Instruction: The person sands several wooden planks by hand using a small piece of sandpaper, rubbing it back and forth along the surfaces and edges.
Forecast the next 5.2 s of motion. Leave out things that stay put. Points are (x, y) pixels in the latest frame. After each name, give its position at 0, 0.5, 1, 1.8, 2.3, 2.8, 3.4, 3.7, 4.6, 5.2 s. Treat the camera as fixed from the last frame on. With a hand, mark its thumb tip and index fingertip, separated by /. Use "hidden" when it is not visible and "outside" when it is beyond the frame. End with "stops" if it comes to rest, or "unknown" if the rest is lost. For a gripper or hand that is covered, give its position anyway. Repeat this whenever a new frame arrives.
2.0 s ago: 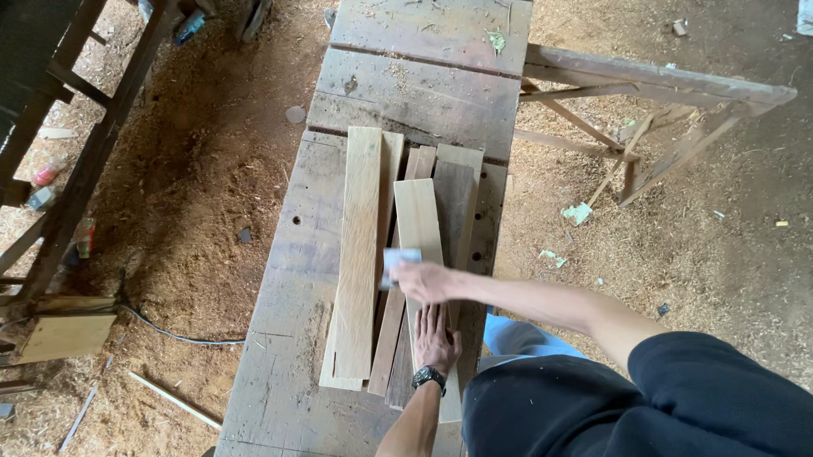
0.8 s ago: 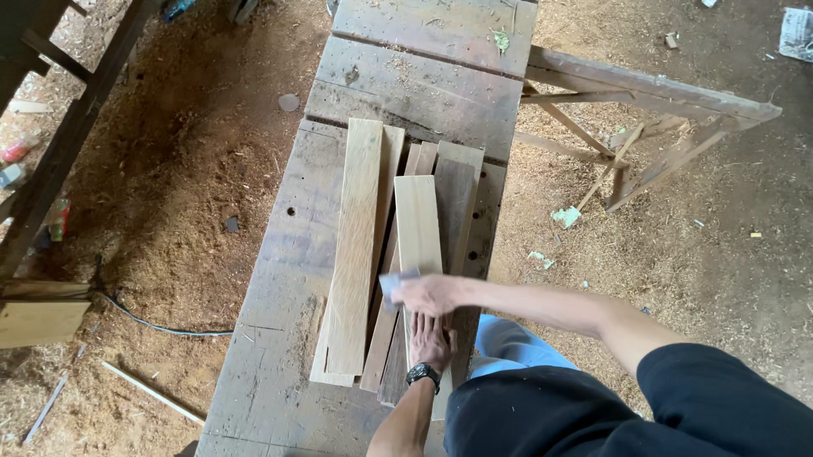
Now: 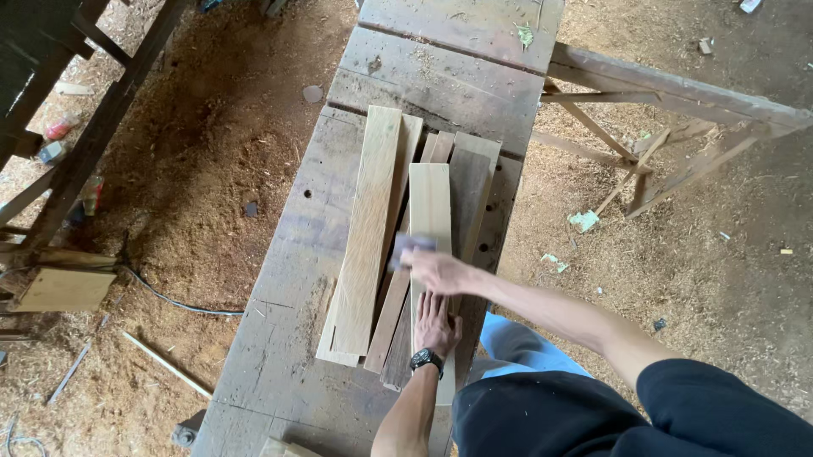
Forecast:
small piece of sandpaper: (412, 250) (414, 210) (430, 183) (452, 238) (460, 234) (454, 215) (450, 183) (471, 230) (458, 163) (467, 190)
wide pale wooden plank: (432, 282) (432, 251) (438, 250) (440, 249) (448, 248) (446, 263) (450, 270) (451, 267) (457, 265) (461, 264)
left hand: (455, 319)/(442, 289) (458, 298)/(447, 264) (460, 300)/(452, 265) (464, 299)/(451, 265) (468, 297)/(457, 264) (466, 305)/(457, 271) (469, 307)/(463, 273) (474, 305)/(466, 271) (475, 305)/(469, 269) (481, 305)/(474, 269)
right hand: (417, 270)/(414, 273) (419, 229)/(422, 232) (433, 202)/(445, 212) (448, 263)/(451, 261) (451, 255)/(455, 260) (446, 234)/(446, 235) (440, 204)/(443, 210) (465, 254)/(468, 259) (446, 183)/(449, 188) (458, 210)/(463, 222)

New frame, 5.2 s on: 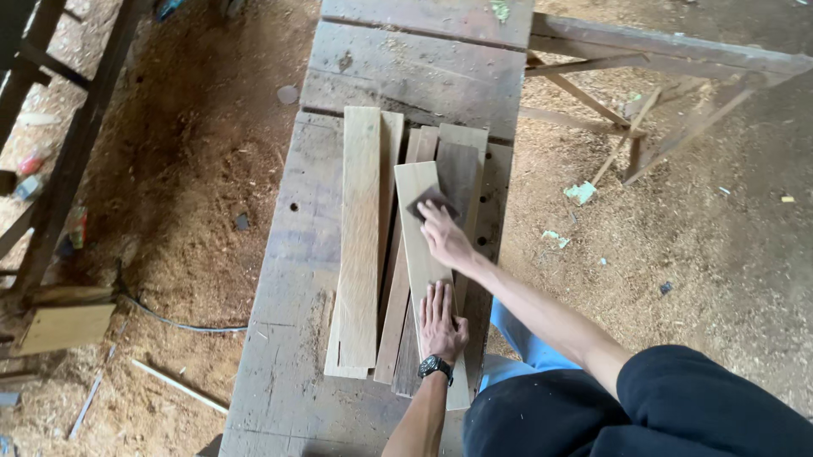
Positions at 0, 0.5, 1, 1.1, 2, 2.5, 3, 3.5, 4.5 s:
small piece of sandpaper: (432, 207) (456, 222) (455, 174) (455, 220) (443, 218) (448, 235) (431, 189) (450, 209) (501, 244)
wide pale wooden plank: (432, 282) (446, 264) (452, 269) (448, 279) (443, 291) (441, 293) (444, 291) (451, 288) (474, 255)
left hand: (456, 321)/(444, 286) (473, 314)/(461, 281) (477, 322)/(467, 285) (473, 322)/(462, 285) (468, 330)/(457, 294) (470, 331)/(454, 295) (470, 328)/(458, 292) (476, 326)/(464, 291) (502, 309)/(490, 275)
right hand: (425, 227)/(432, 238) (447, 248)/(452, 257) (449, 197)/(448, 189) (446, 237)/(451, 243) (436, 238)/(446, 250) (437, 257)/(446, 269) (420, 211)/(427, 222) (440, 225)/(449, 238) (492, 265)/(499, 268)

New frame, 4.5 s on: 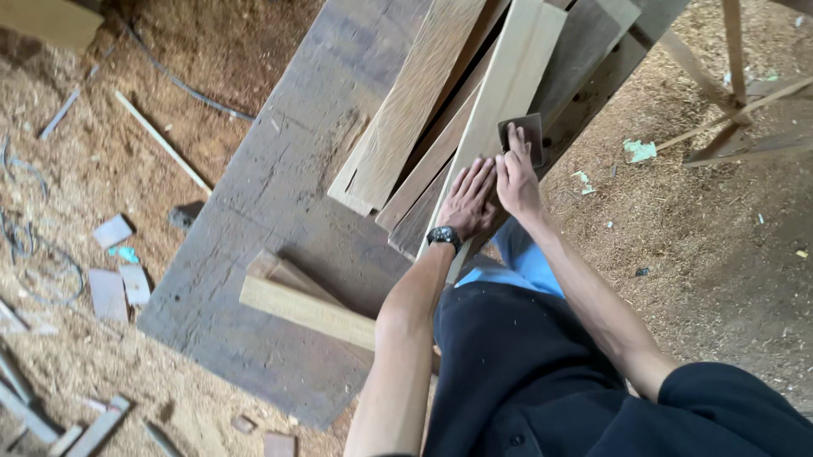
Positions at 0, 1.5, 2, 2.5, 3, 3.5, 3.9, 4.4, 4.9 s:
small piece of sandpaper: (521, 138) (494, 149) (500, 109) (492, 159) (484, 208) (596, 168) (608, 200) (600, 248) (593, 291)
wide pale wooden plank: (489, 137) (514, 110) (523, 107) (512, 129) (510, 127) (498, 122) (437, 99) (335, 121) (270, 128)
left hand: (487, 204)/(494, 165) (476, 252)/(461, 259) (480, 246)/(476, 248) (481, 252)/(437, 254) (457, 246)/(443, 237) (441, 255)/(424, 248) (352, 205)/(329, 201) (252, 174)/(229, 164) (207, 180)/(186, 171)
right hand: (501, 156)/(504, 163) (515, 164)/(519, 163) (507, 139)/(515, 139) (528, 90)/(525, 99) (498, 207)/(505, 217) (622, 162)/(601, 152) (610, 189)/(603, 189) (581, 243)/(567, 246) (572, 279)/(562, 278)

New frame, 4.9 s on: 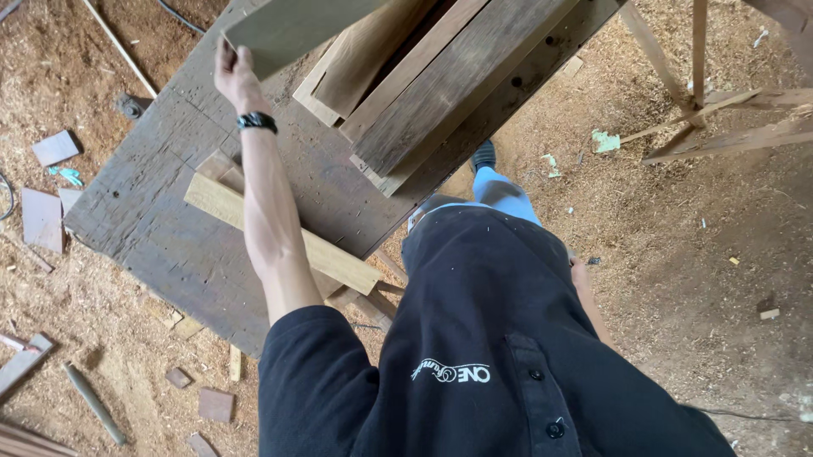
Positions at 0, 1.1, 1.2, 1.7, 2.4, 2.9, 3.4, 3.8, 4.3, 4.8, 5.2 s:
small piece of sandpaper: (592, 260) outside outside outside (595, 9) (601, 132) (572, 107) (519, 147) (437, 202) (466, 172) (506, 170)
wide pale wooden plank: (324, 13) (440, 88) (440, 88) (444, 71) (452, 61) (406, 96) stops
narrow yellowish wooden plank: (282, 236) (282, 236) (282, 236) (282, 236) (282, 236) (282, 236) (282, 236) (282, 236) (310, 289) (395, 217) (475, 163)
left hand: (243, 46)/(221, 29) (380, 115)/(356, 99) (391, 85)/(372, 78) (424, 73)/(409, 77) (450, 80)/(417, 59) (384, 80)/(352, 86) (347, 134)/(320, 138) (319, 234)/(305, 247) (348, 244)/(307, 260) (438, 229)/(395, 200) (456, 199)/(442, 189)
right hand: (574, 247)/(564, 246) outside outside unknown

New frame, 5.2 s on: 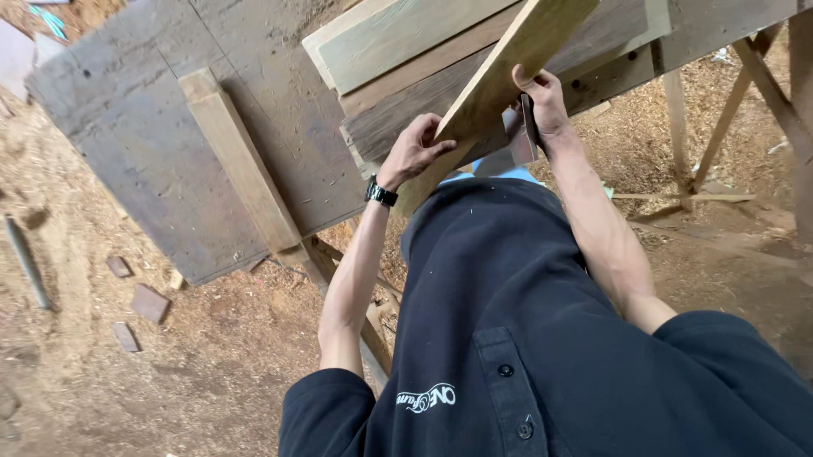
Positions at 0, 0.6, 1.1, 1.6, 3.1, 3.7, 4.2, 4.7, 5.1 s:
small piece of sandpaper: (521, 129) (562, 140) (566, 71) (499, 63) (489, 81) (476, 62) (484, 52) (508, 45) (494, 73)
narrow yellowish wooden plank: (498, 89) (478, 71) (478, 65) (504, 42) (498, 75) (478, 77) (484, 81) (494, 79) (495, 83)
left hand: (456, 144)/(445, 128) (453, 108)/(460, 79) (469, 102)/(464, 78) (485, 49)/(482, 38) (438, 136)/(456, 115) (434, 134)/(441, 120) (437, 133)/(445, 122) (440, 136)/(448, 124) (446, 135)/(453, 126)
right hand: (523, 69)/(515, 77) (628, 87)/(608, 85) (651, 21)/(630, 15) (554, 49)/(553, 40) (463, 109)/(462, 86) (452, 86)/(443, 68) (466, 70)/(458, 54) (488, 66)/(470, 53) (487, 91)/(468, 69)

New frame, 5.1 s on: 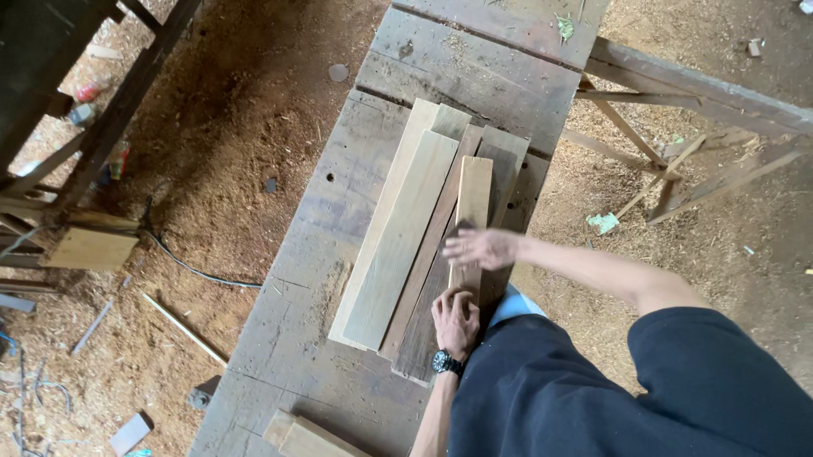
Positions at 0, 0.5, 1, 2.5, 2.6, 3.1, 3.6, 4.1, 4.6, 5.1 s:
small piece of sandpaper: (462, 241) (464, 248) (461, 237) (473, 213) (481, 181) (489, 181) (473, 198) (473, 203) (477, 197) (474, 176)
narrow yellowish wooden plank: (467, 251) (472, 245) (473, 233) (476, 237) (479, 235) (484, 231) (484, 224) (486, 212) (489, 201) (491, 196)
left hand: (472, 304)/(470, 295) (476, 300)/(473, 292) (477, 294)/(475, 286) (477, 283)/(478, 277) (477, 282)/(478, 276) (485, 279)/(486, 274) (489, 275)/(490, 271) (492, 263)/(491, 258) (497, 252)/(493, 247) (497, 246)/(490, 238)
right hand: (470, 252)/(446, 255) (476, 259)/(453, 264) (468, 249)/(449, 243) (477, 231)/(458, 234) (471, 211)/(457, 203) (480, 209)/(469, 200) (480, 214)/(466, 210) (491, 210)/(470, 210) (493, 205)/(476, 209) (491, 189)/(477, 197)

